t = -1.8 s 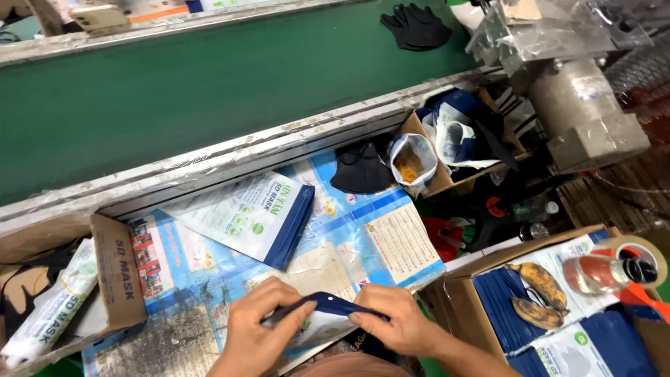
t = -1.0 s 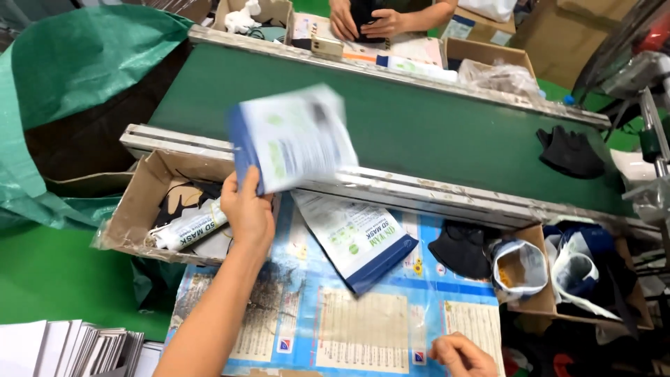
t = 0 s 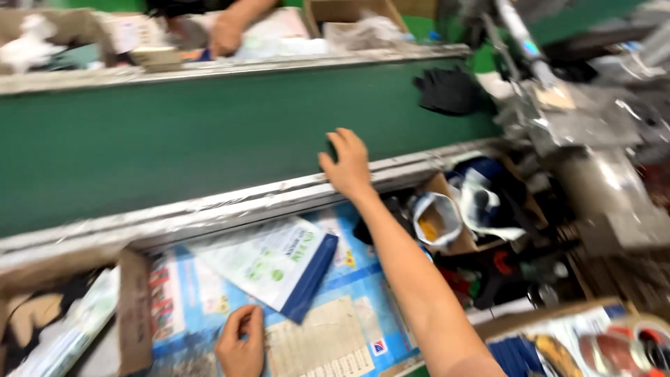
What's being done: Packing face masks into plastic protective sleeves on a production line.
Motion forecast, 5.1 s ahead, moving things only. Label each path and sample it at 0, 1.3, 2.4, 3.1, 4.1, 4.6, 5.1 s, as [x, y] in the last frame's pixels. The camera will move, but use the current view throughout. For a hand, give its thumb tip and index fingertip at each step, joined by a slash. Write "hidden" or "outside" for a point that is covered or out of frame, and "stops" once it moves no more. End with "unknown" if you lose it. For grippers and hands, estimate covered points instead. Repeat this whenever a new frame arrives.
stack of black face masks: [450, 91] [450, 91] [304, 259] [376, 339] outside [377, 288] [348, 280]
left hand: [260, 311]/[255, 306] [264, 310]/[257, 308] [254, 323]/[247, 301] outside/[286, 357] outside/[330, 366] [313, 291]/[307, 282] [307, 295]/[306, 283]
right hand: [324, 155]/[333, 133] [325, 159]/[333, 138] [331, 257]/[321, 235] [379, 367]/[347, 323] outside/[316, 337] [360, 298]/[352, 292] [330, 304]/[327, 290]

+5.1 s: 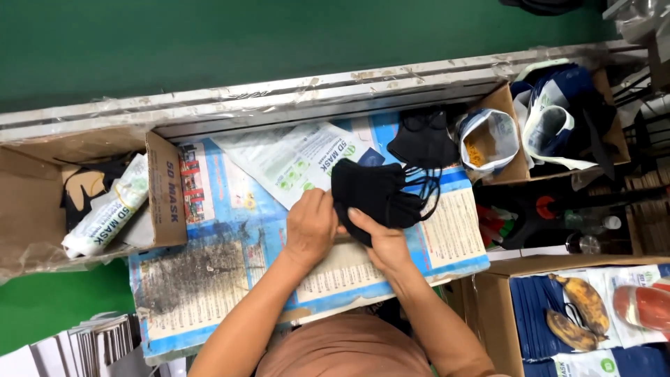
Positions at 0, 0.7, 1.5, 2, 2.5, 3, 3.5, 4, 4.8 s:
stack of black face masks: [375, 197] [364, 272] hidden hidden hidden hidden hidden hidden hidden
white and blue mask pouch: [304, 165] [314, 225] [350, 315] [355, 301] [350, 299] [333, 266] outside stops
left hand: [330, 204]/[330, 192] [351, 269]/[341, 251] [359, 291]/[360, 277] [337, 276]/[332, 271] [335, 286]/[330, 280] [296, 230]/[289, 224] [226, 186]/[228, 186] [262, 218]/[259, 217] [265, 218]/[262, 217]
right hand: [353, 218]/[351, 204] [359, 252]/[358, 241] [386, 280]/[380, 259] [380, 290]/[387, 290] [382, 295]/[382, 288] [394, 279]/[395, 283] [411, 227]/[404, 230] [352, 41]/[373, 6] [339, 52]/[359, 16]

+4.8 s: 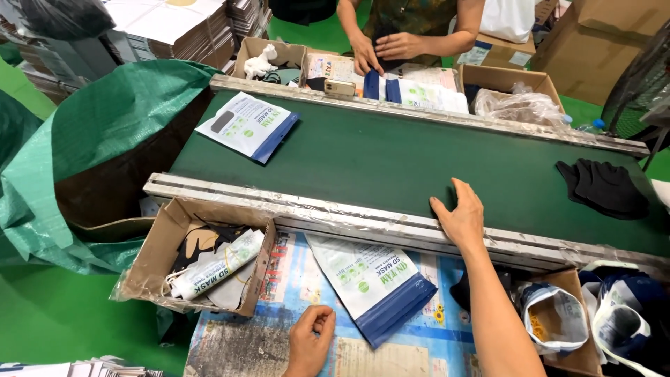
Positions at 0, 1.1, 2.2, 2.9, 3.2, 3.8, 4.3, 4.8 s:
stack of black face masks: [606, 188] [606, 188] [524, 169] [368, 364] outside outside outside outside
left hand: [333, 316]/[330, 314] [327, 317]/[324, 313] [318, 320]/[311, 318] [356, 363]/[353, 350] outside/[351, 339] outside outside/[372, 370] outside
right hand: [433, 200]/[454, 180] [438, 201]/[458, 179] [512, 187]/[528, 169] outside/[380, 364] outside/[374, 352] outside outside/[387, 372] outside/[401, 375]

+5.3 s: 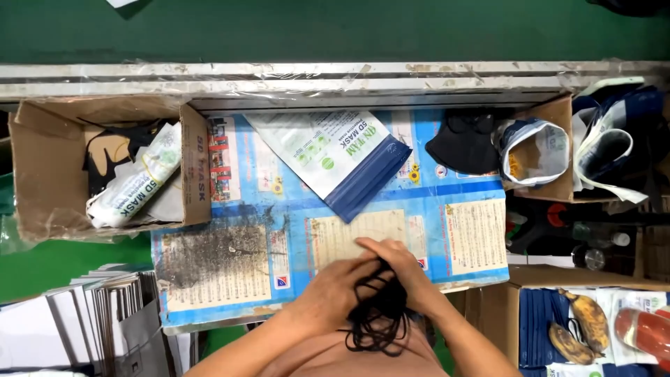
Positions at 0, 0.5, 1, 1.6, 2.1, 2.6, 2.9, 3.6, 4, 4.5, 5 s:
stack of black face masks: [379, 298] [431, 211] [423, 214] [421, 217] [407, 195] [435, 230] [398, 261] hidden hidden hidden hidden
white and blue mask pouch: [335, 157] [335, 157] [335, 149] [335, 151] [346, 162] [365, 180] [348, 235] [409, 299] [401, 268] [374, 270] [373, 269]
left hand: [365, 311]/[390, 274] [363, 192]/[360, 181] [358, 182]/[358, 178] [357, 181]/[354, 173] [361, 191]/[357, 190] [386, 238]/[378, 220] [381, 271]/[376, 260] [401, 283]/[399, 275] [399, 251]/[381, 258] [401, 254]/[395, 251] [397, 262]/[388, 255]
right hand: [374, 277]/[361, 240] [414, 214]/[406, 201] [401, 221]/[398, 206] [398, 223]/[393, 210] [382, 206]/[382, 186] [396, 228]/[392, 215] [378, 252]/[386, 218] [395, 287]/[389, 278] [427, 254]/[438, 221] [400, 261]/[398, 252] [394, 264]/[392, 258]

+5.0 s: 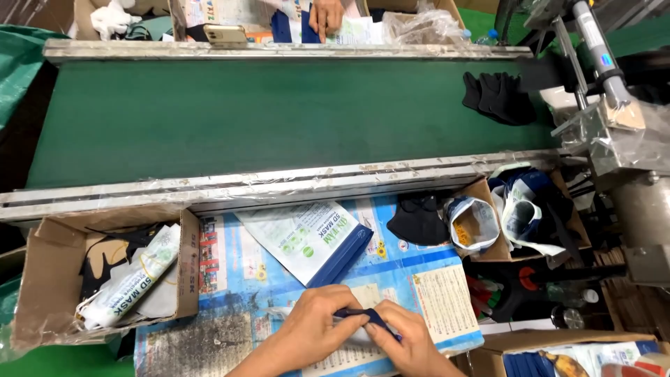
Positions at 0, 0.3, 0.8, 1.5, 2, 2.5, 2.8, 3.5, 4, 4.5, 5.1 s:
white and blue mask pouch: [345, 330] [343, 323] [355, 337] [169, 165] [71, 70] hidden hidden hidden hidden hidden hidden
stack of black face masks: [499, 97] [499, 97] [499, 97] [499, 97] [499, 97] [436, 90] [382, 111] [313, 329] [325, 340] [341, 351] [405, 274]
left hand: [364, 320]/[357, 315] [345, 309]/[344, 304] [359, 324]/[354, 320] [134, 202]/[141, 189] [263, 283]/[259, 281] [268, 290]/[262, 287] [269, 283]/[264, 280] [318, 340]/[305, 300] [312, 366]/[305, 331] [340, 355]/[341, 329] [332, 273]/[329, 256]
right hand: [368, 329]/[366, 324] [378, 330]/[375, 324] [372, 325]/[374, 322] [397, 290]/[396, 293] [336, 149]/[353, 97] [414, 108]/[429, 90] [394, 124]/[399, 97] [321, 350]/[321, 312] [336, 354]/[338, 314] [348, 346]/[337, 316] [390, 291]/[383, 285]

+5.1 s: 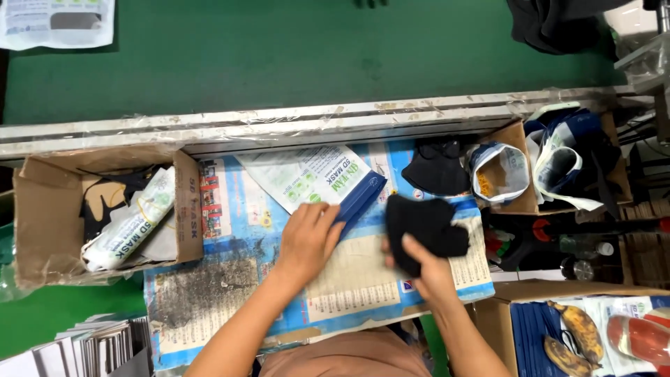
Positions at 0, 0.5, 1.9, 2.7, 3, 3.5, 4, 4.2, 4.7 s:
white and blue mask pouch: [319, 183] [319, 178] [330, 281] [393, 311] [373, 301] [338, 291] [343, 294] [338, 289] [356, 282]
left hand: [342, 226]/[339, 208] [340, 216]/[341, 203] [377, 308]/[374, 297] [385, 312]/[373, 310] [376, 295]/[361, 296] [376, 287]/[381, 276] [370, 284]/[358, 281] [366, 284]/[356, 280] [336, 239]/[330, 239]
right hand: [402, 244]/[395, 236] [389, 242]/[388, 228] [362, 278]/[357, 264] [369, 304]/[371, 261] [383, 298]/[381, 279] [373, 289]/[371, 285] [372, 290]/[369, 282] [383, 289]/[379, 281] [403, 293]/[396, 286]

